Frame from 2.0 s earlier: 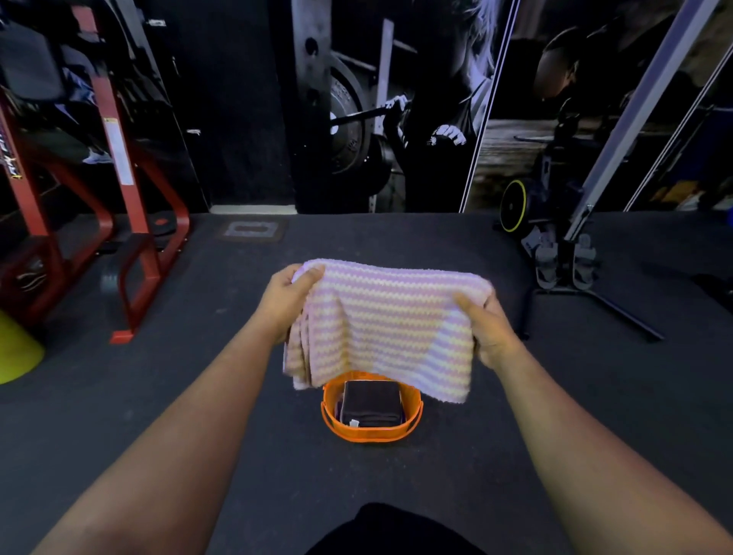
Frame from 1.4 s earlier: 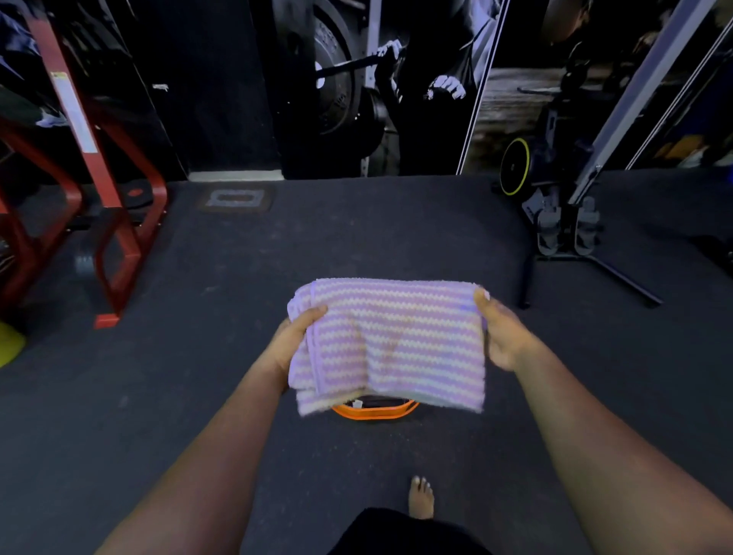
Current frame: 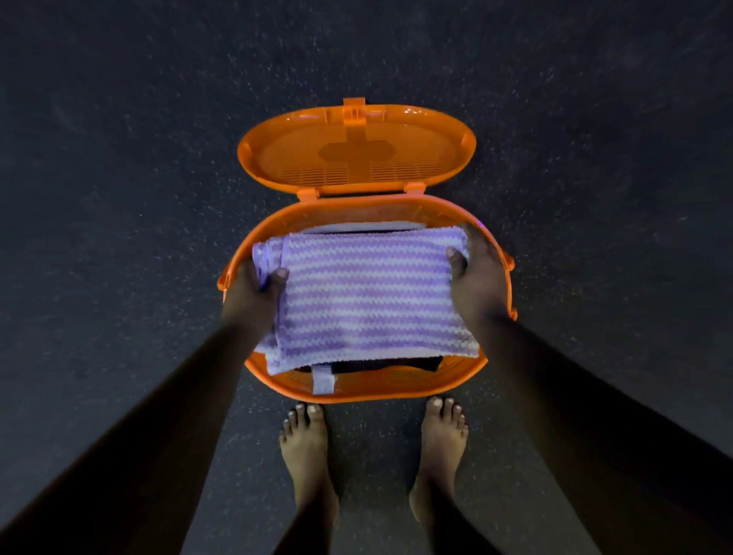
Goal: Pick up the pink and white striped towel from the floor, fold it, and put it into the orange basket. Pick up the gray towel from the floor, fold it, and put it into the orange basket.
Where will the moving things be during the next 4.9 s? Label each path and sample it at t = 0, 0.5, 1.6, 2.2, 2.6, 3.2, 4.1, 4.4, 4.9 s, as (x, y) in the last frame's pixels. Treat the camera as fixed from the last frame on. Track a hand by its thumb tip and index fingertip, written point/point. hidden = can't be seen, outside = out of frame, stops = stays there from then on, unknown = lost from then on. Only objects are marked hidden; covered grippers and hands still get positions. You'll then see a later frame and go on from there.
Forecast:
pink and white zigzag striped towel: (366, 299) (361, 286) (363, 287) (351, 317) (351, 317) hidden hidden hidden hidden
left hand: (282, 269)/(262, 251) (360, 298)/(333, 250) (361, 304)/(335, 255) unknown
right hand: (454, 250)/(467, 224) (381, 292)/(398, 246) (389, 298)/(402, 260) outside unknown

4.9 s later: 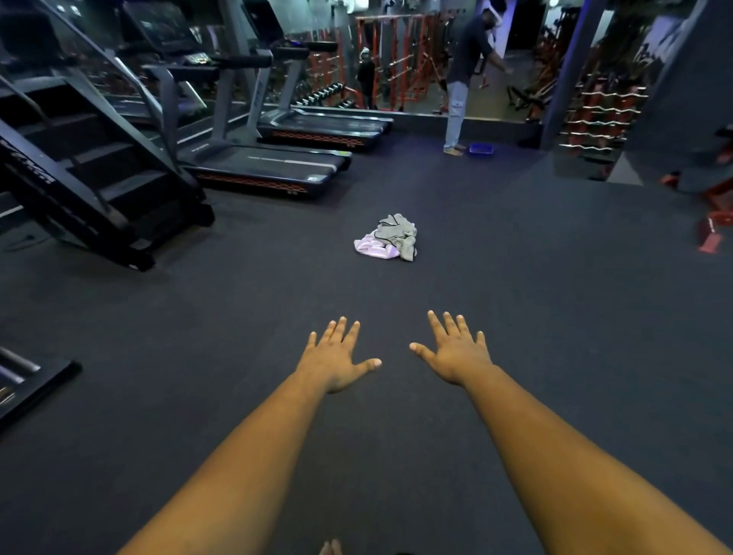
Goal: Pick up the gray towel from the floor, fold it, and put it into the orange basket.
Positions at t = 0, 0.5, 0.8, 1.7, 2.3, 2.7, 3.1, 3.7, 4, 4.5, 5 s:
gray towel with black trim: (397, 233) (397, 233) (397, 233) (397, 233) (397, 233) (397, 233) (397, 233) (399, 225) (401, 197) (420, 151) (436, 136)
left hand: (380, 353)/(356, 315) (384, 258)/(370, 239) (393, 226)/(381, 213) (395, 177)/(386, 172) (398, 170)/(390, 169) (399, 193)/(391, 194) (396, 228)/(390, 228) (396, 227)/(392, 227) (401, 186)/(394, 193) (417, 144)/(420, 142) (453, 129)/(468, 124)
right hand: (414, 336)/(434, 306) (411, 252)/(429, 238) (419, 222)/(434, 213) (414, 171)/(425, 169) (413, 167)/(421, 168) (413, 193)/(418, 197) (408, 230)/(410, 230) (412, 229)/(413, 231) (415, 196)/(418, 200) (441, 139)/(441, 139) (480, 120)/(478, 123)

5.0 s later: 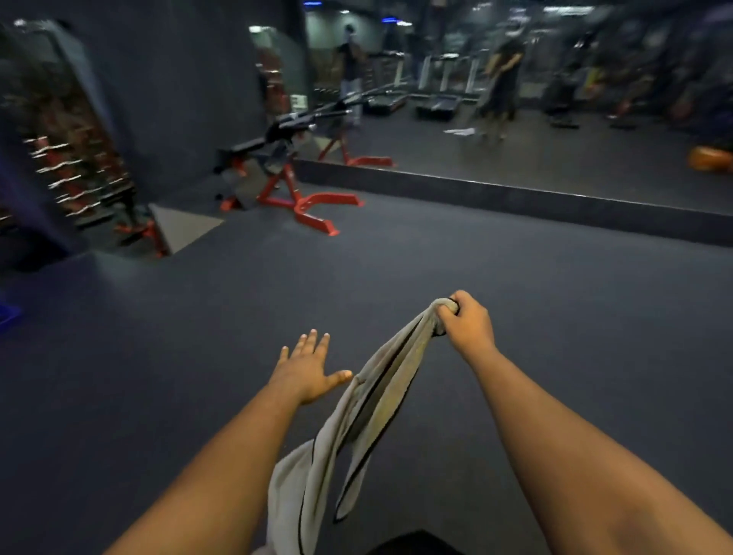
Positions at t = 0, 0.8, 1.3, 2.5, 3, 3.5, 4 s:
gray towel with black trim: (349, 421) outside outside outside outside outside outside
left hand: (362, 368)/(336, 328) outside outside outside outside outside outside
right hand: (455, 310)/(462, 318) outside outside outside unknown

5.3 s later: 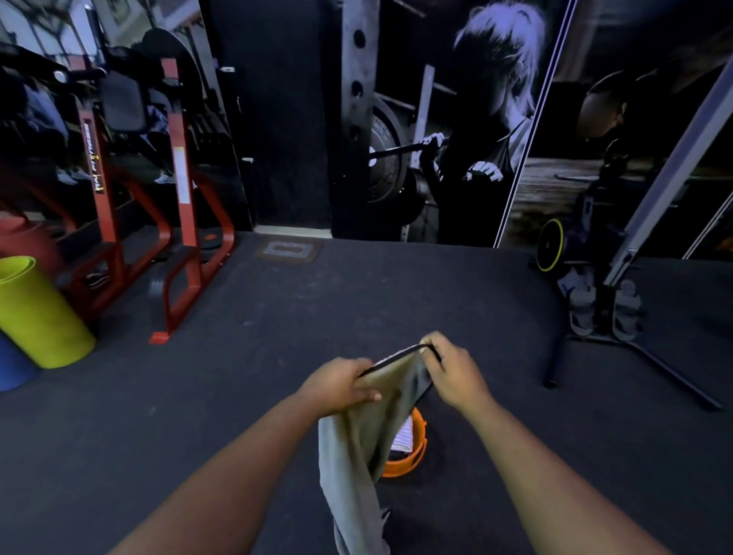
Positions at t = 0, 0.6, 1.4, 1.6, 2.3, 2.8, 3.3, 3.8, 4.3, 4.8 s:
gray towel with black trim: (361, 446) (363, 443) (346, 447) (346, 437) (342, 429) (338, 447) (339, 451) (330, 444) (331, 413) (361, 387)
left hand: (381, 392)/(371, 383) (360, 357)/(352, 367) (340, 363)/(346, 362) (302, 379)/(309, 373) (313, 345)/(322, 346) (332, 354)/(343, 354) (339, 372)/(342, 357) (320, 352)/(327, 349) (270, 316)/(274, 315) (350, 307)/(335, 268)
right hand: (423, 351)/(422, 350) (381, 371)/(383, 365) (366, 365)/(379, 370) (385, 357)/(399, 368) (387, 363)/(380, 343) (357, 354)/(352, 349) (339, 357)/(356, 360) (348, 379)/(371, 382) (406, 349)/(420, 340) (434, 276)/(441, 259)

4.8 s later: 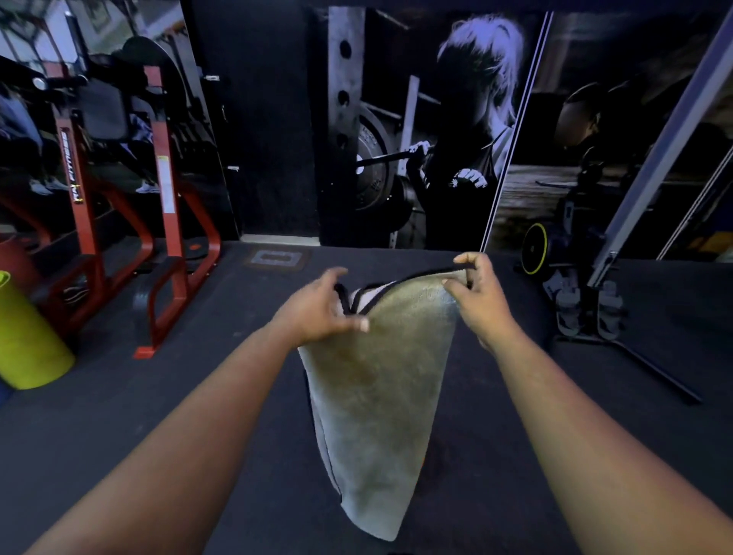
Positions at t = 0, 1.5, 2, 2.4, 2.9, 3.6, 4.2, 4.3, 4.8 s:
gray towel with black trim: (378, 395) (382, 371) (382, 390) (401, 388) (382, 385) (385, 387) (388, 383) (387, 381) (376, 374)
left hand: (364, 314)/(345, 275) (333, 241)/(333, 249) (327, 297)/(326, 291) (350, 300)/(356, 297) (322, 306)/(324, 304) (343, 331)/(345, 336) (331, 311)/(330, 318) (330, 313)/(330, 321) (339, 294)/(340, 311)
right hand: (447, 281)/(454, 264) (431, 324)/(430, 314) (440, 293)/(434, 287) (432, 313)/(424, 319) (443, 310)/(438, 306) (447, 307)/(439, 310) (459, 305)/(449, 313) (455, 309)/(447, 316) (448, 339)/(446, 328)

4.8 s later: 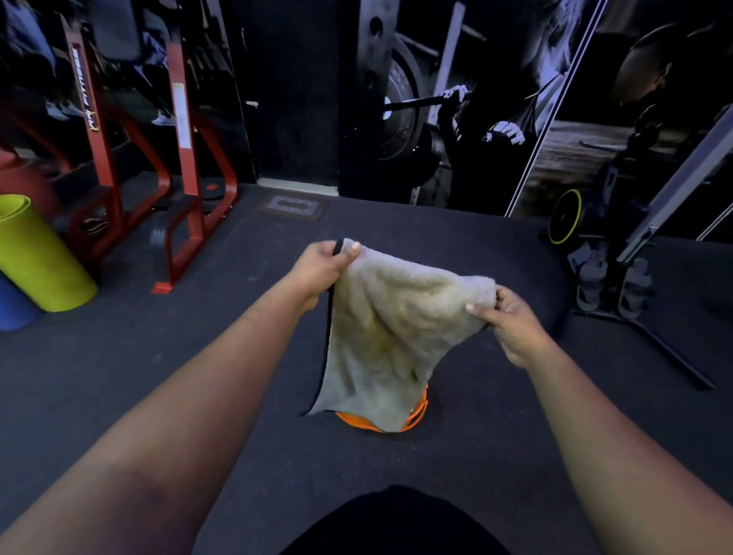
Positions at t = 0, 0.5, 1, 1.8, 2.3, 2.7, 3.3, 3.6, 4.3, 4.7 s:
gray towel with black trim: (389, 332) (383, 333) (400, 355) (397, 349) (401, 342) (398, 317) (416, 340) (399, 330) (408, 316) (406, 312)
left hand: (358, 245)/(357, 263) (347, 247)/(346, 248) (335, 286)/(334, 281) (331, 276)/(332, 259) (338, 255)/(332, 255) (344, 208)/(340, 208) (353, 297)/(357, 290) (356, 246)/(359, 251) (349, 247)/(326, 237) (353, 250)/(329, 233)
right hand: (469, 303)/(469, 292) (464, 303)/(462, 300) (471, 287)/(470, 288) (482, 300)/(492, 296) (490, 291)/(508, 293) (466, 298)/(469, 288) (502, 236)/(482, 244) (468, 309)/(462, 304) (485, 275)/(498, 275) (490, 279)/(512, 253)

